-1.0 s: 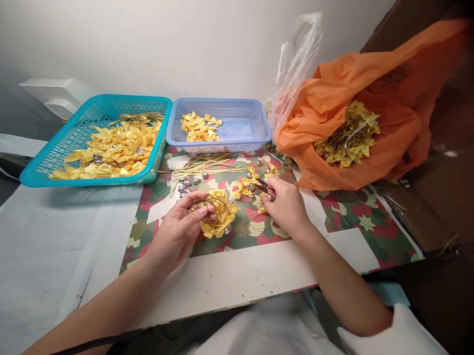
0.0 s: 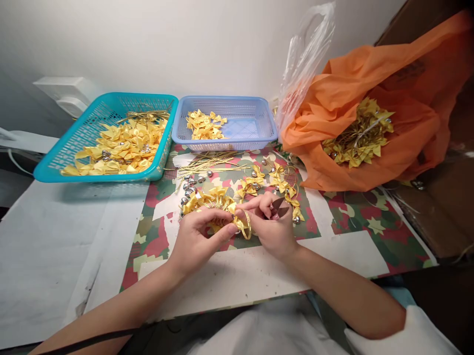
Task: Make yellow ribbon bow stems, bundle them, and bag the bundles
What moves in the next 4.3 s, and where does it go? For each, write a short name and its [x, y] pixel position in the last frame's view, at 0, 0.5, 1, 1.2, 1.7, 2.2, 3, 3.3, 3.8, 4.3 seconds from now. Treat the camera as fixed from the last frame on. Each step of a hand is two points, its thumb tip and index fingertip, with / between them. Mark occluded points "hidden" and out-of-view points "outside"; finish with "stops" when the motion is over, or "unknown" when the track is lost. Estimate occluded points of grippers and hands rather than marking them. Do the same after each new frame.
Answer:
bunch of yellow ribbon bows: [211, 209] [217, 210] stops
thread snips: [278, 207] [278, 198] [273, 205] [277, 200] [262, 208] [305, 182] [291, 179] [275, 192] [272, 211] [288, 207]
yellow bow with bell and gold loop: hidden hidden hidden hidden [270, 210] [271, 210] [265, 210] [250, 227] [245, 237] [246, 213]
left hand: [235, 224]/[235, 223] [233, 218]/[230, 235] [234, 217]/[227, 239] [234, 217]/[225, 239] [231, 219]/[222, 227] [222, 209]/[211, 220] [223, 211]/[212, 220] [226, 213]/[213, 221] [232, 219]/[223, 226] [226, 214]/[218, 222]
right hand: [238, 210]/[267, 222] [240, 202]/[267, 213] [240, 209]/[266, 216] [245, 202]/[271, 211] [267, 213]/[273, 215] [269, 194]/[292, 200] [264, 193]/[282, 196] [243, 211]/[266, 208] [241, 215]/[264, 222] [270, 238]/[285, 220]

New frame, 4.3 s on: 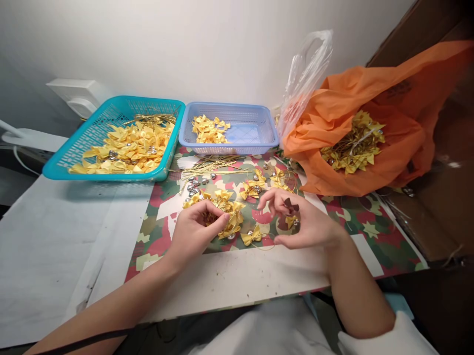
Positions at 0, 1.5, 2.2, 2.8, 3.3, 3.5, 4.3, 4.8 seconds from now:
bunch of yellow ribbon bows: [222, 213] [219, 225] [229, 160] [245, 167] [247, 172] [240, 169] [242, 175] [240, 170]
thread snips: [290, 208] [265, 166] [312, 122] [316, 123] [278, 146] [284, 143] [275, 143] [259, 146]
yellow bow with bell and gold loop: [252, 236] [252, 236] [252, 236] [252, 236] [252, 236] [252, 236] [260, 177] [260, 179]
yellow bow with bell and gold loop: hidden [249, 192] [269, 169] [287, 167] [262, 187] hidden hidden hidden
left hand: [230, 215]/[222, 222] [225, 210]/[222, 196] [235, 132]/[233, 138] [251, 152]/[248, 153] [266, 174]/[259, 157] [244, 151]/[237, 143] [253, 162]/[254, 164] [251, 163]/[247, 150]
right hand: [272, 238]/[287, 221] [251, 182]/[263, 181] [267, 138]/[297, 146] [264, 138]/[301, 148] [257, 163]/[274, 166] [257, 172]/[279, 170] [249, 162]/[263, 165] [250, 157]/[262, 163]

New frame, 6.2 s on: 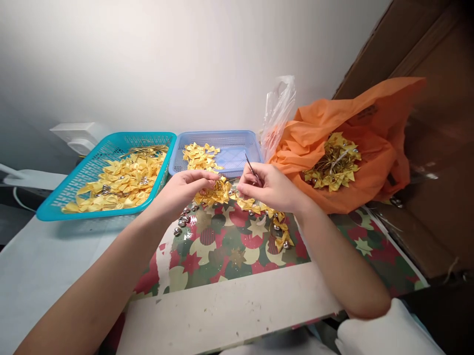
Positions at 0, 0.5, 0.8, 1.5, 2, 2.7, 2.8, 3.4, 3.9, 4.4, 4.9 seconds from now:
bunch of yellow ribbon bows: [214, 191] [216, 192] [220, 197] [225, 201] [216, 193] [220, 204] [221, 207] [218, 208] [209, 195] [210, 191] [218, 199]
thread snips: [253, 171] [253, 171] [253, 173] [245, 180] [253, 176] [254, 181] [254, 181] [258, 171] [252, 180] [260, 169] [259, 175]
yellow bow with bell and gold loop: hidden hidden hidden hidden [249, 203] [245, 212] [240, 212] [240, 201] hidden hidden hidden
yellow bow with bell and gold loop: hidden hidden hidden hidden hidden hidden hidden hidden [250, 204] [239, 207] [232, 212]
left hand: [216, 183]/[218, 181] [219, 183]/[221, 181] [226, 188]/[227, 187] [233, 198]/[234, 192] [217, 181]/[216, 176] [227, 194]/[230, 195] [230, 197]/[232, 197] [229, 195]/[223, 196] [213, 183]/[211, 174] [214, 183]/[195, 185] [219, 191]/[220, 188]
right hand: [238, 189]/[257, 185] [238, 190]/[255, 186] [238, 189]/[256, 187] [234, 191]/[245, 194] [249, 194]/[258, 191] [246, 198]/[251, 200] [244, 199]/[253, 200] [242, 188]/[257, 188] [260, 190]/[258, 189] [244, 191]/[258, 186] [242, 197]/[253, 193]

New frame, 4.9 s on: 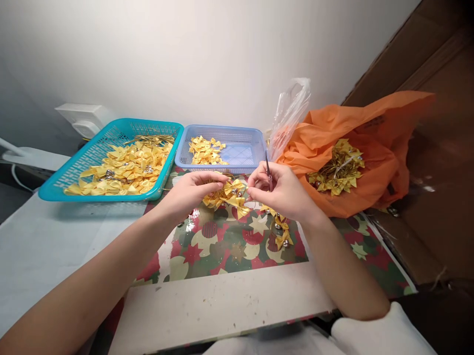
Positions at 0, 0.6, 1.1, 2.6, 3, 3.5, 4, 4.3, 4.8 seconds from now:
bunch of yellow ribbon bows: [224, 193] [232, 209] [227, 197] [227, 203] [228, 203] [225, 201] [223, 199] [233, 211] [225, 201]
thread snips: [269, 173] [259, 179] [268, 183] [262, 184] [266, 188] [306, 176] [268, 186] [255, 181] [276, 177]
yellow bow with bell and gold loop: hidden hidden [268, 203] [256, 215] [257, 209] [256, 198] [247, 209] [246, 222] hidden
left hand: [226, 185]/[227, 183] [244, 206]/[239, 213] [233, 187]/[226, 191] [234, 191]/[228, 189] [235, 192]/[228, 189] [233, 188]/[226, 188] [230, 188]/[223, 181] [236, 197]/[235, 186] [233, 189]/[224, 184]
right hand: [250, 193]/[262, 189] [240, 196]/[254, 193] [277, 196]/[271, 192] [262, 205]/[271, 197] [271, 199]/[272, 201] [271, 185]/[295, 190] [250, 195]/[270, 198] [245, 193]/[257, 193] [253, 204]/[276, 191]

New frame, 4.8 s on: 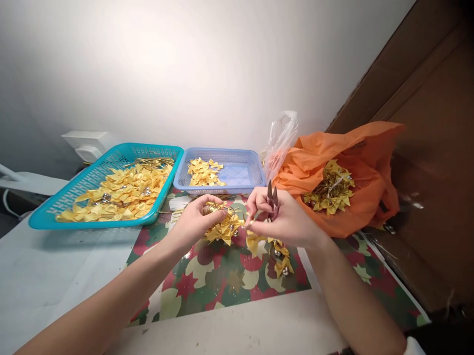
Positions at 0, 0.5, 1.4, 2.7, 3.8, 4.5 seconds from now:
bunch of yellow ribbon bows: [223, 224] [231, 234] [226, 228] [229, 233] [229, 225] [232, 231]
thread snips: [273, 200] [250, 209] [281, 210] [290, 187] [293, 185] [262, 202]
yellow bow with bell and gold loop: [255, 242] [236, 248] hidden hidden hidden hidden
yellow bow with bell and gold loop: hidden hidden [279, 241] [272, 238] [256, 223] [249, 235]
left hand: [231, 211]/[222, 206] [236, 218]/[233, 207] [236, 213]/[226, 204] [240, 217]/[229, 210] [234, 209]/[224, 207] [236, 214]/[231, 211]
right hand: [251, 227]/[273, 214] [244, 217]/[255, 218] [278, 228]/[286, 229] [268, 199]/[283, 202] [259, 206]/[282, 203] [236, 224]/[261, 217]

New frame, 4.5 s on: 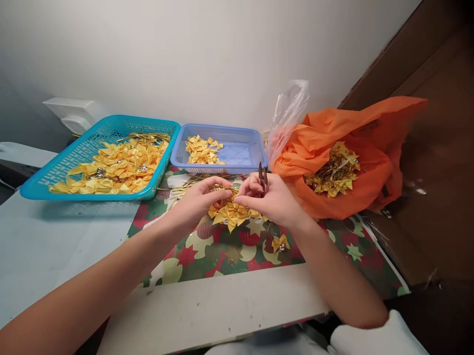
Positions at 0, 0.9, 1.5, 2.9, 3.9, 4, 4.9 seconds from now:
bunch of yellow ribbon bows: [230, 209] [231, 208] [233, 209] [231, 215] [238, 219] [238, 211] [236, 215]
thread snips: [263, 179] [264, 188] [268, 175] [261, 181] [269, 178] [271, 175] [281, 214]
yellow bow with bell and gold loop: hidden [271, 216] [257, 207] [244, 218] [251, 214] [252, 208] hidden
left hand: [234, 192]/[230, 190] [237, 197]/[230, 187] [237, 199]/[235, 203] [243, 210]/[236, 222] [240, 197]/[236, 211] [235, 187]/[239, 201] [245, 205]/[238, 199]
right hand: [235, 201]/[261, 195] [270, 205]/[272, 199] [264, 191]/[269, 192] [249, 198]/[258, 199] [249, 197]/[268, 194] [252, 194]/[272, 191] [280, 227]/[285, 228]

